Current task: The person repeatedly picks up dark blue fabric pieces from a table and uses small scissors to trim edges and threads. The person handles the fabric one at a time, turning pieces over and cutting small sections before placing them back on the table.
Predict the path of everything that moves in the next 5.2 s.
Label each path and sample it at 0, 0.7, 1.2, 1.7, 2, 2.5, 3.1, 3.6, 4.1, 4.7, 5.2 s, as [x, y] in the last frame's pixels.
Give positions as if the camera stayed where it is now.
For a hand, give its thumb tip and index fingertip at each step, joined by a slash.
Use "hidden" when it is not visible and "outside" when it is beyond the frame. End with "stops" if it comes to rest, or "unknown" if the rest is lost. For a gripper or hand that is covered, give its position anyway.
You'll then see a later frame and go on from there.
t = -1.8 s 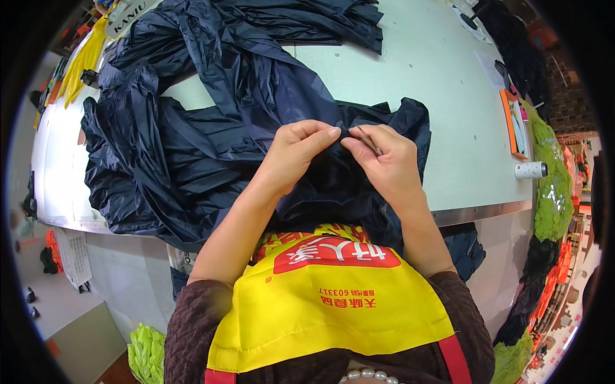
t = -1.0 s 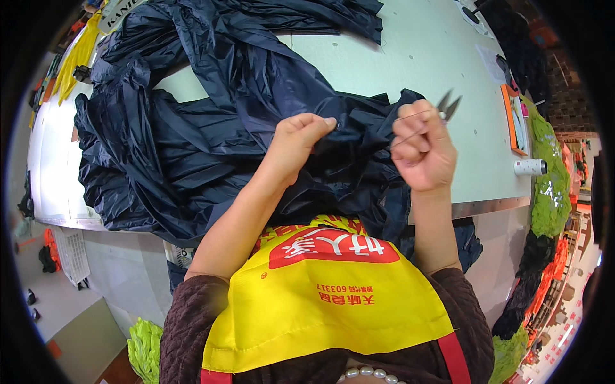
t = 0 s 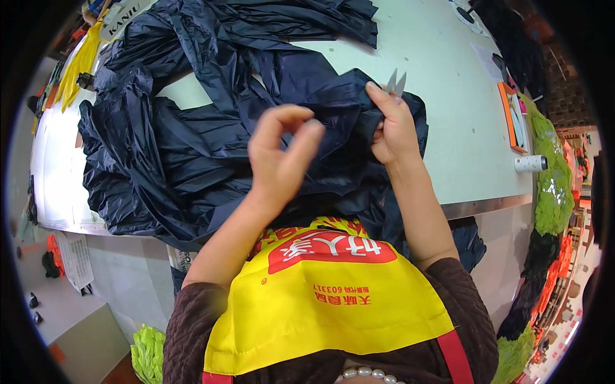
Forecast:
small thread snips: [395, 89] [400, 166] [365, 179] [385, 220] [369, 231] [355, 236] [346, 207] [332, 202] [359, 196] [333, 207] [398, 154]
dark blue nylon trousers: [250, 67] [269, 100] [265, 97] [267, 100] [272, 104] [270, 104] [268, 107] [269, 108] [274, 108] [272, 110] [271, 99]
left hand: [321, 130]/[309, 108] [316, 190]/[317, 183] [333, 203]/[335, 199] [325, 214]/[322, 211] [335, 215]/[340, 222] [321, 189]/[325, 193] [323, 208]/[314, 203] [326, 209]/[317, 205] [325, 219]/[307, 212] [325, 223]/[316, 201] [228, 327]/[228, 325]
right hand: [368, 87]/[375, 99] [380, 167]/[382, 150] [342, 179]/[339, 167] [349, 193]/[350, 186] [346, 212]/[343, 200] [334, 218]/[332, 210] [353, 208]/[348, 217] [339, 209]/[343, 215] [366, 200]/[361, 203] [345, 208]/[345, 215] [377, 168]/[384, 149]

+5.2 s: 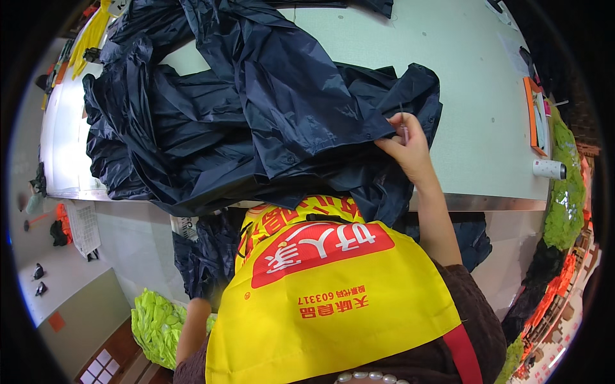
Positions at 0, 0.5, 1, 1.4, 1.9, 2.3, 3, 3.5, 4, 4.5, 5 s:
small thread snips: [404, 130] [380, 127] [403, 121] [408, 131] [421, 145] [441, 113] [340, 90] [349, 94] [356, 97] [364, 50] [354, 50]
dark blue nylon trousers: [269, 62] [244, 47] [248, 37] [237, 37] [233, 8] [209, 83] [203, 53] [217, 99] stops
dark blue nylon trousers: hidden hidden hidden hidden outside outside outside outside outside [240, 1] [243, 4]
left hand: [217, 294]/[217, 292] [326, 120]/[328, 105] [307, 141]/[302, 132] [318, 153]/[321, 125] [230, 11]/[236, 3] [199, 111]/[179, 116] [164, 75]/[153, 71] [216, 23]/[219, 5] [229, 32]/[238, 25] [242, 52]/[253, 25] [311, 28]/[308, 29]
right hand: [379, 142]/[389, 122] [362, 132]/[367, 118] [375, 119]/[383, 114] [393, 130]/[395, 126] [414, 152]/[413, 147] [438, 113]/[441, 116] [345, 91]/[336, 81] [356, 99]/[349, 89] [362, 96]/[357, 95] [348, 52]/[353, 60] [340, 57]/[339, 56]

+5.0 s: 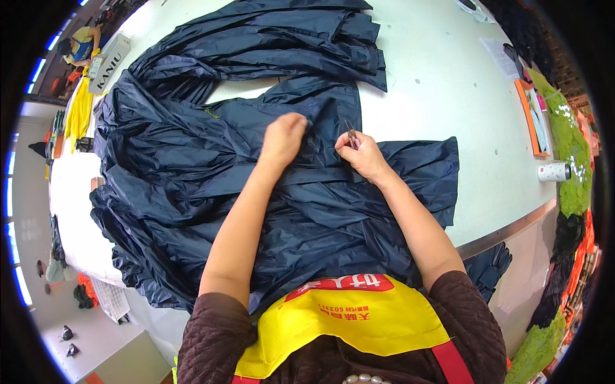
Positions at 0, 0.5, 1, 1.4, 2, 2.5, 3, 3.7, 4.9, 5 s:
small thread snips: [353, 137] [316, 142] [297, 144] [303, 149] [318, 129] [279, 225] [377, 166] [325, 206] [317, 184] [317, 183]
dark blue nylon trousers: [226, 130] [181, 156] [175, 169] [176, 171] [180, 170] [194, 154] [202, 146] [181, 183] [186, 196] [185, 197]
left hand: [303, 123]/[299, 121] [268, 190]/[256, 174] [249, 185]/[254, 181] [258, 183]/[265, 176] [265, 201]/[266, 209] [293, 111]/[289, 98] [253, 132]/[258, 120] [260, 204]/[253, 181] [252, 201]/[263, 203] [251, 200]/[262, 200]
right hand: [340, 150]/[339, 147] [298, 155]/[297, 154] [279, 158]/[285, 163] [279, 170]/[279, 150] [290, 137]/[291, 145] [275, 236]/[270, 233] [354, 164]/[353, 154] [319, 199]/[309, 193] [299, 198]/[307, 198] [298, 197]/[306, 196]

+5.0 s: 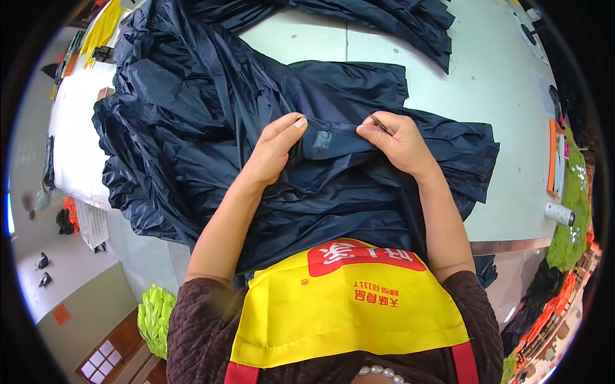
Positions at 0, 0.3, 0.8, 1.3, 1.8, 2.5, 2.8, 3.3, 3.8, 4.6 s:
small thread snips: [381, 125] [390, 117] [343, 128] [349, 133] [340, 132] [325, 162] [333, 158] [415, 118] [421, 124] [419, 128]
dark blue nylon trousers: [240, 86] [242, 88] [243, 88] [244, 90] [243, 91] [229, 99] [244, 86] [224, 95] [244, 104] [234, 91]
left hand: [302, 121]/[313, 126] [298, 119]/[310, 121] [310, 127]/[316, 126] [309, 122]/[318, 118] [312, 122]/[322, 121] [348, 95]/[347, 81] [362, 59]/[357, 58] [297, 90]/[303, 99] [364, 154]/[348, 127] [347, 184]/[347, 98]
right hand: [358, 132]/[362, 136] [368, 118]/[373, 110] [338, 135]/[342, 126] [354, 147]/[358, 127] [348, 145]/[348, 123] [316, 178]/[326, 156] [323, 168]/[331, 154] [389, 126]/[391, 109] [403, 125]/[403, 124] [397, 133]/[397, 127]

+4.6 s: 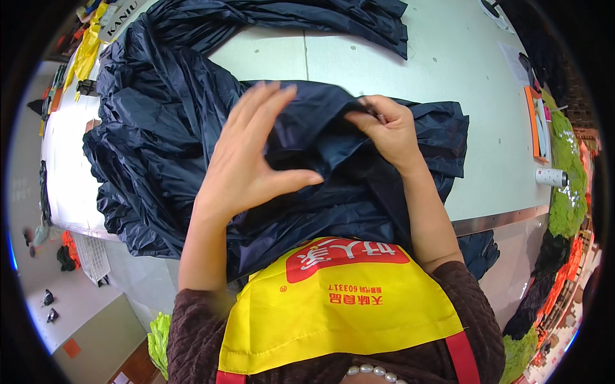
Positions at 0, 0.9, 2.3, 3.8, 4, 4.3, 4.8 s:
small thread snips: [372, 109] [343, 113] [344, 114] hidden hidden [423, 64] [399, 81]
dark blue nylon trousers: [207, 110] [194, 118] [206, 118] [190, 122] stops
dark blue nylon trousers: [279, 17] [279, 17] [279, 17] [279, 17] [257, 26] [247, 47] [270, 38]
left hand: [308, 173]/[291, 93] [256, 137]/[261, 135] [292, 126]/[302, 132] [306, 32]/[309, 22] [300, 28]/[305, 19] [266, 79]/[276, 68] [330, 93]/[339, 79]
right hand: [351, 119]/[350, 113] [328, 119]/[329, 134] [329, 129]/[316, 125] unknown

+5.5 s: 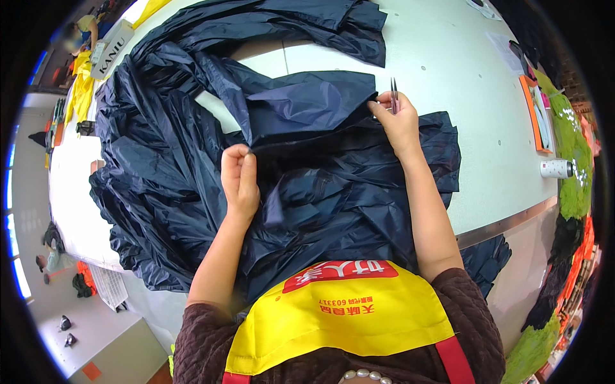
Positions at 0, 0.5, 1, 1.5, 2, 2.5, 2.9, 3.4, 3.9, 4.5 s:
small thread snips: [394, 98] [365, 85] [338, 113] [324, 102] [349, 103] [354, 106] [361, 93] [335, 138] [311, 179] [392, 55]
dark blue nylon trousers: [235, 86] [211, 98] [201, 103] [169, 114] [180, 120] [188, 122] [210, 114] [194, 117] [208, 118] [219, 81]
left hand: [251, 156]/[250, 151] [227, 131]/[233, 129] [247, 120]/[248, 116] [315, 152]/[294, 128] [234, 142]/[242, 140] [255, 133]/[267, 130] [201, 144]/[211, 138] [154, 200]/[162, 186] [209, 206]/[213, 205] [314, 138]/[315, 132]
right hand: [370, 105]/[376, 98] [353, 99]/[354, 91] [313, 121]/[318, 108] [303, 108]/[303, 110] [324, 118]/[322, 110] [339, 113]/[335, 120] [347, 100]/[335, 110] [301, 193]/[285, 185] [327, 179]/[308, 160] [373, 62]/[381, 73]

